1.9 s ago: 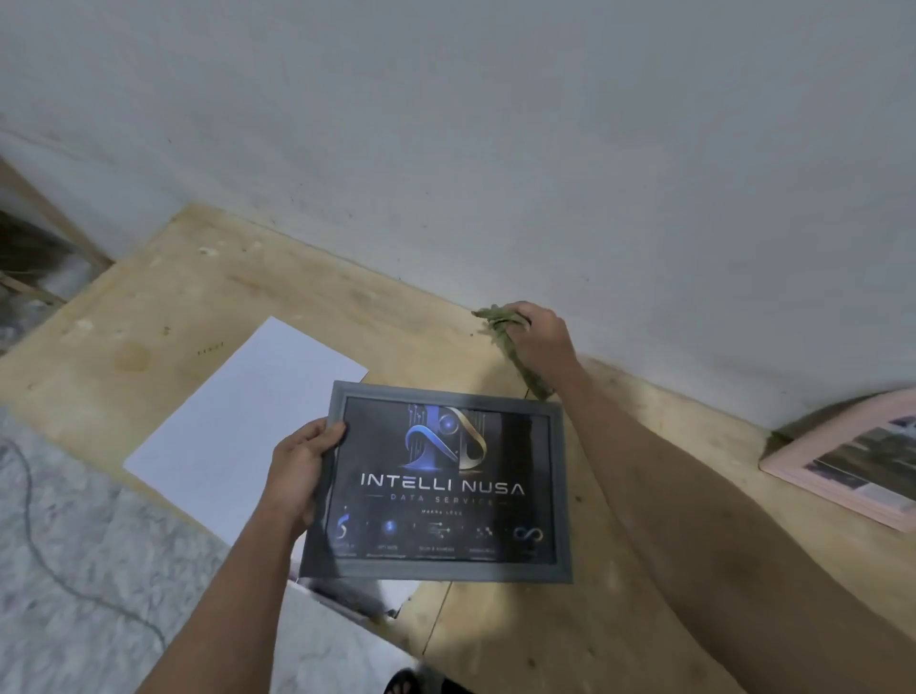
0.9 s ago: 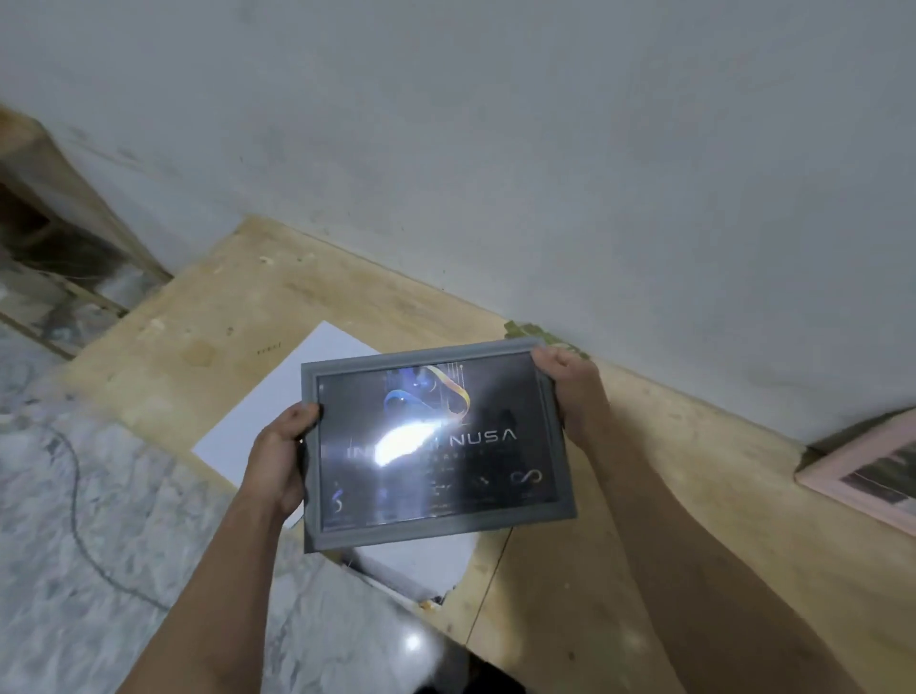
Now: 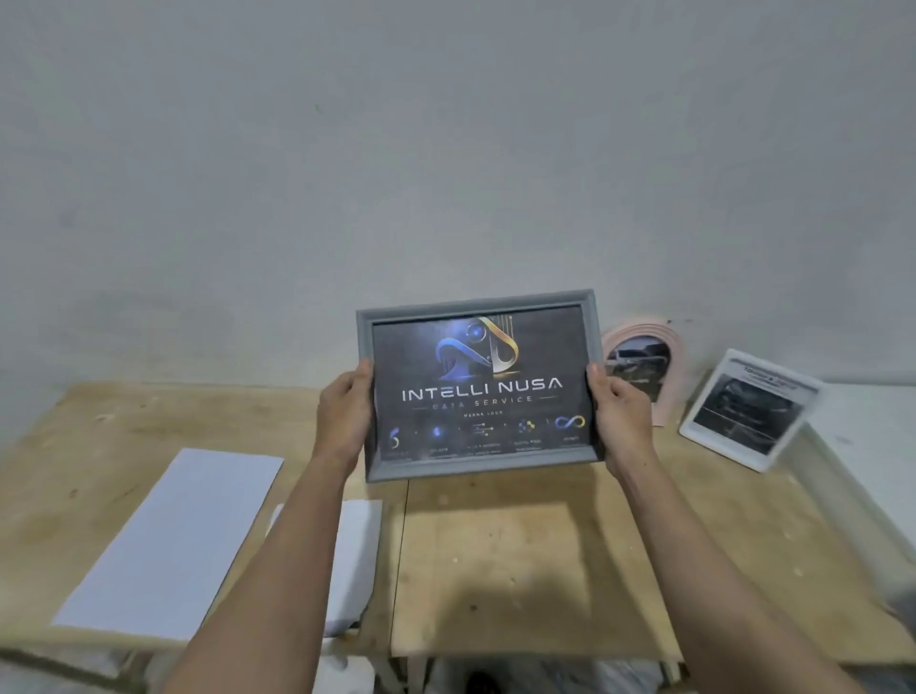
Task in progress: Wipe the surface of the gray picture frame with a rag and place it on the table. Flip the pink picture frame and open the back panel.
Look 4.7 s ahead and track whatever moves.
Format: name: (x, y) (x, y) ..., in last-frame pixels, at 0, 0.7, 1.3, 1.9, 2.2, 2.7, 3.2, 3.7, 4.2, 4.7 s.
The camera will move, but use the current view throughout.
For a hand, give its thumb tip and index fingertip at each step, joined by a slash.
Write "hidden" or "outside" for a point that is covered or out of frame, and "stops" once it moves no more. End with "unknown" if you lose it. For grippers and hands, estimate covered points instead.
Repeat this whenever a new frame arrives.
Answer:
gray rectangular picture frame: (482, 386) (520, 363) (499, 375) stops
pink arched picture frame: (638, 372) (638, 372) (638, 372) (638, 372) (638, 372) (638, 372) (638, 372) (623, 381) (629, 386) (602, 455)
left hand: (365, 358)/(383, 391) (435, 373)/(436, 366) (427, 389)/(424, 383) (428, 387)/(426, 379) (430, 385)/(430, 377) (456, 385)/(459, 383) (524, 402)/(533, 406) (597, 349)/(590, 346) (603, 354)/(605, 355) (565, 442)/(566, 440)
right hand: (595, 356)/(584, 400) (600, 368)/(604, 377) (564, 385)/(566, 374) (559, 383)/(565, 385) (559, 385)/(564, 386) (562, 413)/(572, 404) (607, 433)/(619, 420) (666, 369)/(682, 361) (687, 381)/(683, 376) (690, 456)/(680, 454)

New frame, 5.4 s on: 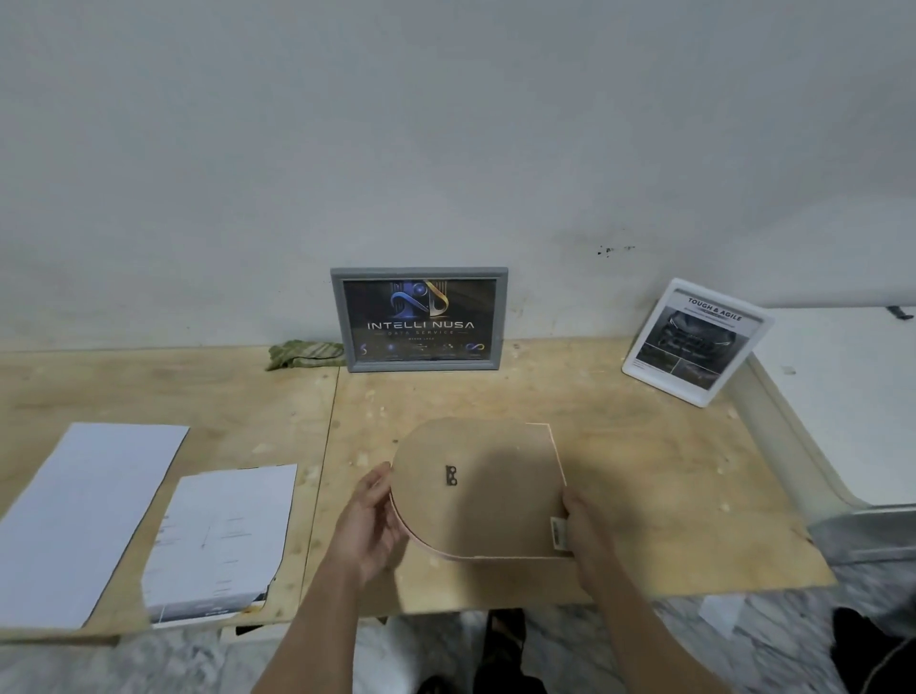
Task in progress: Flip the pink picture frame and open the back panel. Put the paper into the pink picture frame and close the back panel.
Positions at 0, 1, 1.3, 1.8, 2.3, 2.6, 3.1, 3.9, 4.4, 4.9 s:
pink arched picture frame: (479, 489) (486, 560) (475, 539) stops
brown arched back panel: (479, 488) (435, 495) (502, 490) (662, 516) stops
car brochure cutout with dashboard pictures: hidden (490, 539) (490, 539) (490, 539) (490, 539) (492, 516) (484, 524) (450, 508) (204, 505) (64, 517)
left hand: (402, 476)/(406, 470) (355, 499)/(362, 500) (428, 483)/(431, 485) (573, 507)/(578, 500) (538, 485)/(545, 490) (445, 489)/(443, 495) (416, 515)/(415, 518) (364, 553)/(377, 558) (104, 584)/(105, 581) outside
right hand: (570, 488)/(549, 508) (555, 518)/(541, 527) (595, 497)/(585, 504) (745, 532)/(742, 527) (694, 493)/(681, 488) (568, 499)/(564, 504) (547, 517)/(545, 519) (518, 487)/(517, 488) (265, 462)/(259, 461) (95, 447)/(88, 451)

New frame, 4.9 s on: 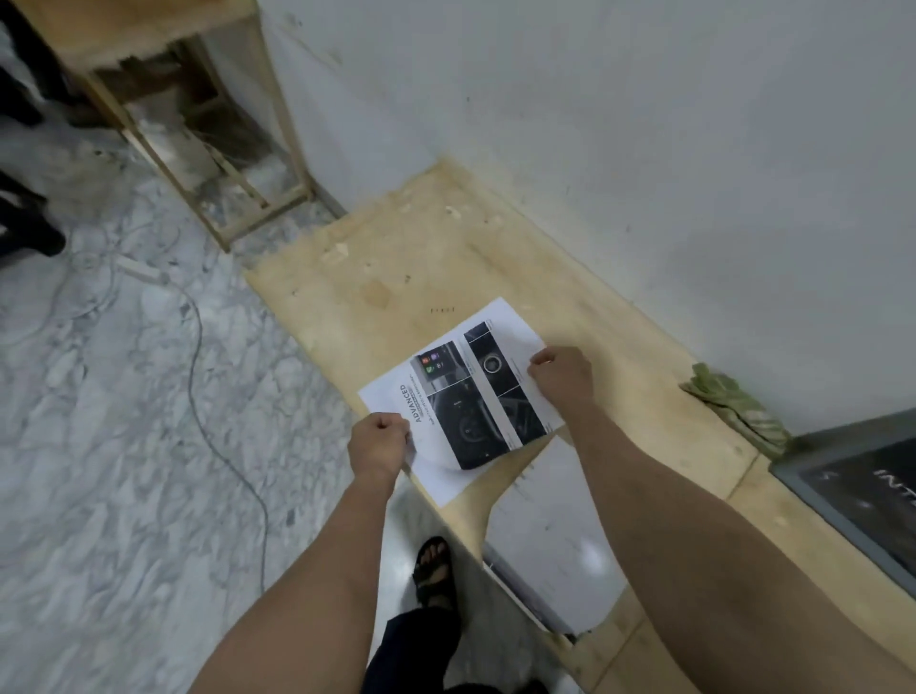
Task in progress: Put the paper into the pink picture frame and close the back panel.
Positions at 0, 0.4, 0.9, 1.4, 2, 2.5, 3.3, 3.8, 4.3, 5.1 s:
pickup truck picture with white back: (555, 541) (555, 541) (569, 540) (600, 560) (847, 685) outside outside outside outside outside
left hand: (403, 430)/(409, 431) (396, 458)/(415, 460) (514, 594)/(507, 615) (525, 595)/(506, 618) (692, 572)/(691, 586) outside outside outside outside outside
right hand: (538, 368)/(527, 364) (543, 386)/(539, 372) (627, 516)/(633, 510) (652, 520)/(656, 533) (875, 666)/(870, 673) outside outside outside outside outside

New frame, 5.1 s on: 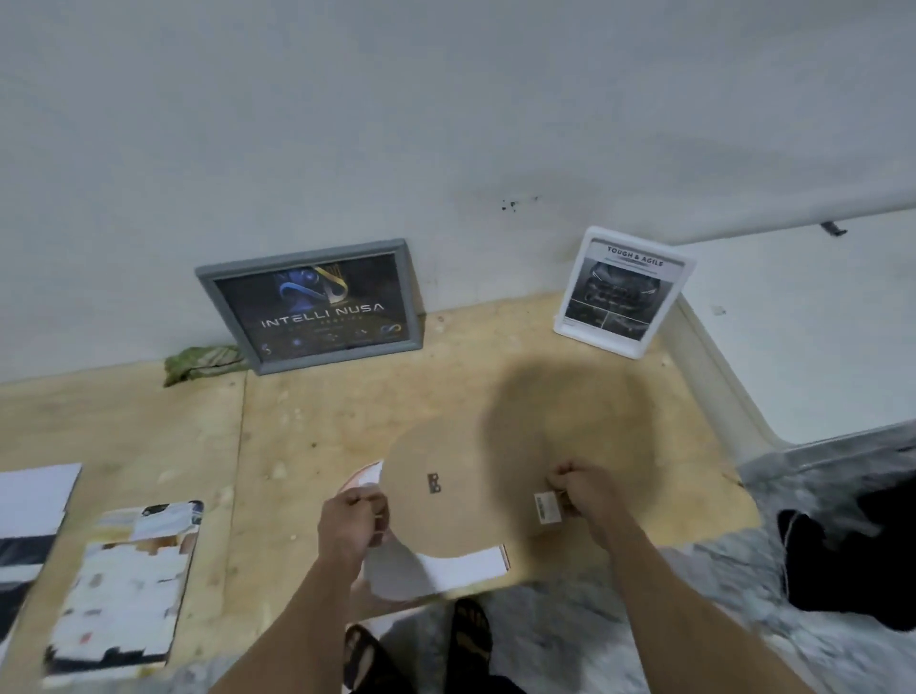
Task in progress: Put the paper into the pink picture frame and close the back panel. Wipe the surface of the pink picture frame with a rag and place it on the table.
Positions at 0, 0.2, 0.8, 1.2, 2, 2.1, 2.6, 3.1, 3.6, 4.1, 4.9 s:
pink arched picture frame: (408, 537) (408, 537) (415, 527) (424, 528) (413, 476) (424, 487) (433, 485) (355, 397) (371, 409) (318, 432) (143, 486)
brown arched back panel: (469, 484) (415, 519) (412, 527) (421, 527) (409, 477) (421, 489) (430, 487) hidden hidden hidden hidden
pickup truck picture with white back: (422, 565) (422, 565) hidden hidden hidden hidden hidden hidden (322, 428) (221, 458) (5, 481)
left hand: (376, 511)/(388, 514) (324, 554)/(331, 559) (334, 552)/(328, 541) (343, 552)/(340, 544) (353, 542)/(324, 493) (358, 548)/(343, 499) (350, 495)/(352, 488) (304, 380)/(350, 401) (305, 435)/(318, 423) (231, 451)/(253, 443) (25, 512)/(45, 504)
right hand: (551, 483)/(553, 481) (499, 506)/(496, 505) (493, 526)/(490, 523) (480, 509)/(479, 518) (461, 501)/(467, 478) (479, 462)/(475, 466) (472, 448)/(477, 443) (360, 428)/(370, 426) (358, 427)/(379, 387) (354, 382)/(355, 424) (160, 383)/(169, 364)

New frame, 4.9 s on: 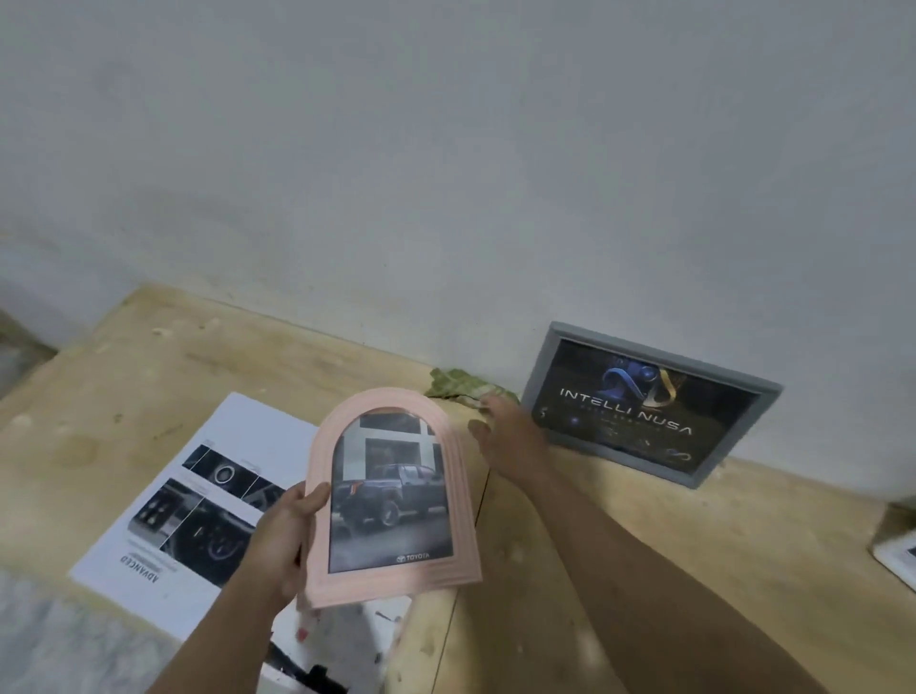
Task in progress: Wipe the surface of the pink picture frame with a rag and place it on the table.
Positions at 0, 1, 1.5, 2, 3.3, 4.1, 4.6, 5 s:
green rag: (469, 388) (359, 483) (346, 390) (292, 477) (232, 392) (133, 221) (292, 488) (223, 251)
pink arched picture frame: (391, 497) (356, 433) (409, 437) (383, 417) (299, 287) (246, 227) (167, 288) (118, 227)
pickup truck picture with white back: (389, 491) (355, 421) (394, 437) (378, 388) (291, 264) (239, 222) (165, 279) (98, 217)
left hand: (328, 490)/(337, 486) (282, 438)/(291, 432) (304, 428)/(322, 419) (243, 412)/(265, 412) (86, 264)/(136, 263) outside/(17, 219) outside outside
right hand: (475, 419)/(479, 399) (411, 500)/(349, 471) (407, 438)/(319, 386) (349, 497)/(248, 462) (295, 382)/(42, 307) (235, 227)/(2, 147) (344, 479)/(203, 498) (343, 308)/(173, 217)

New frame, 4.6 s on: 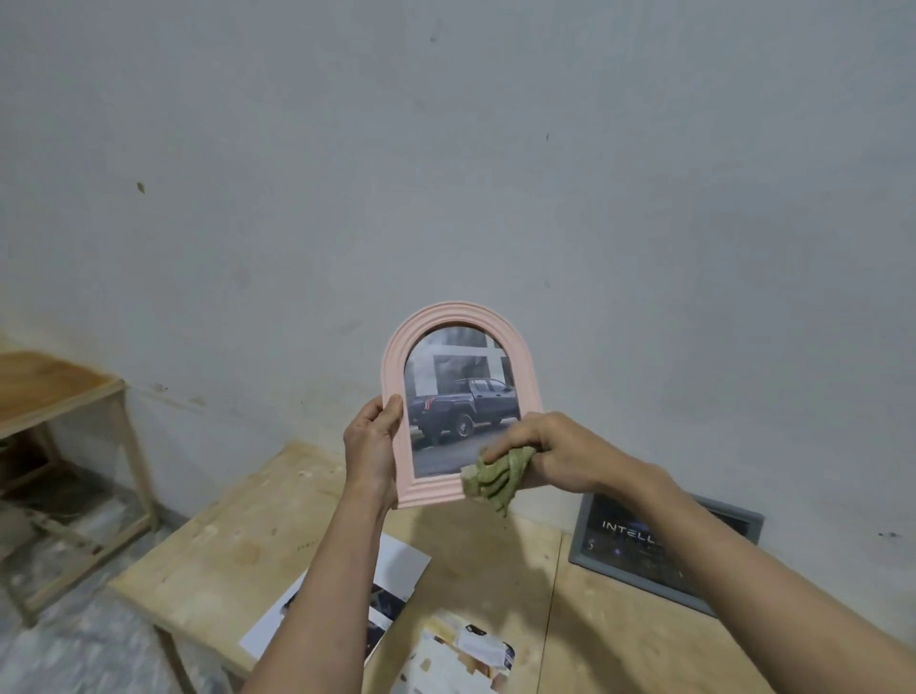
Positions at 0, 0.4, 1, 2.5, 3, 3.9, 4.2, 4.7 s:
green rag: (497, 477) (481, 392) (421, 411) (401, 516) (421, 333) (396, 449) (397, 407) (414, 509)
pink arched picture frame: (461, 403) (459, 384) (459, 382) (433, 397) (457, 417) (422, 397) (414, 426) (415, 444)
pickup truck picture with white back: (461, 401) (455, 381) (457, 372) (432, 396) (456, 421) (420, 390) (414, 429) (412, 437)
left hand: (399, 399)/(411, 402) (399, 383)/(409, 389) (398, 378)/(408, 381) (367, 381)/(378, 403) (393, 367)/(403, 397) (353, 373)/(355, 399) (351, 397)/(348, 423) (358, 426)/(360, 445)
right hand: (525, 461)/(485, 460) (528, 405)/(480, 381) (462, 431)/(415, 405) (438, 500)/(390, 503) (468, 357)/(429, 332) (437, 455)/(384, 440) (442, 413)/(391, 386) (433, 495)/(399, 494)

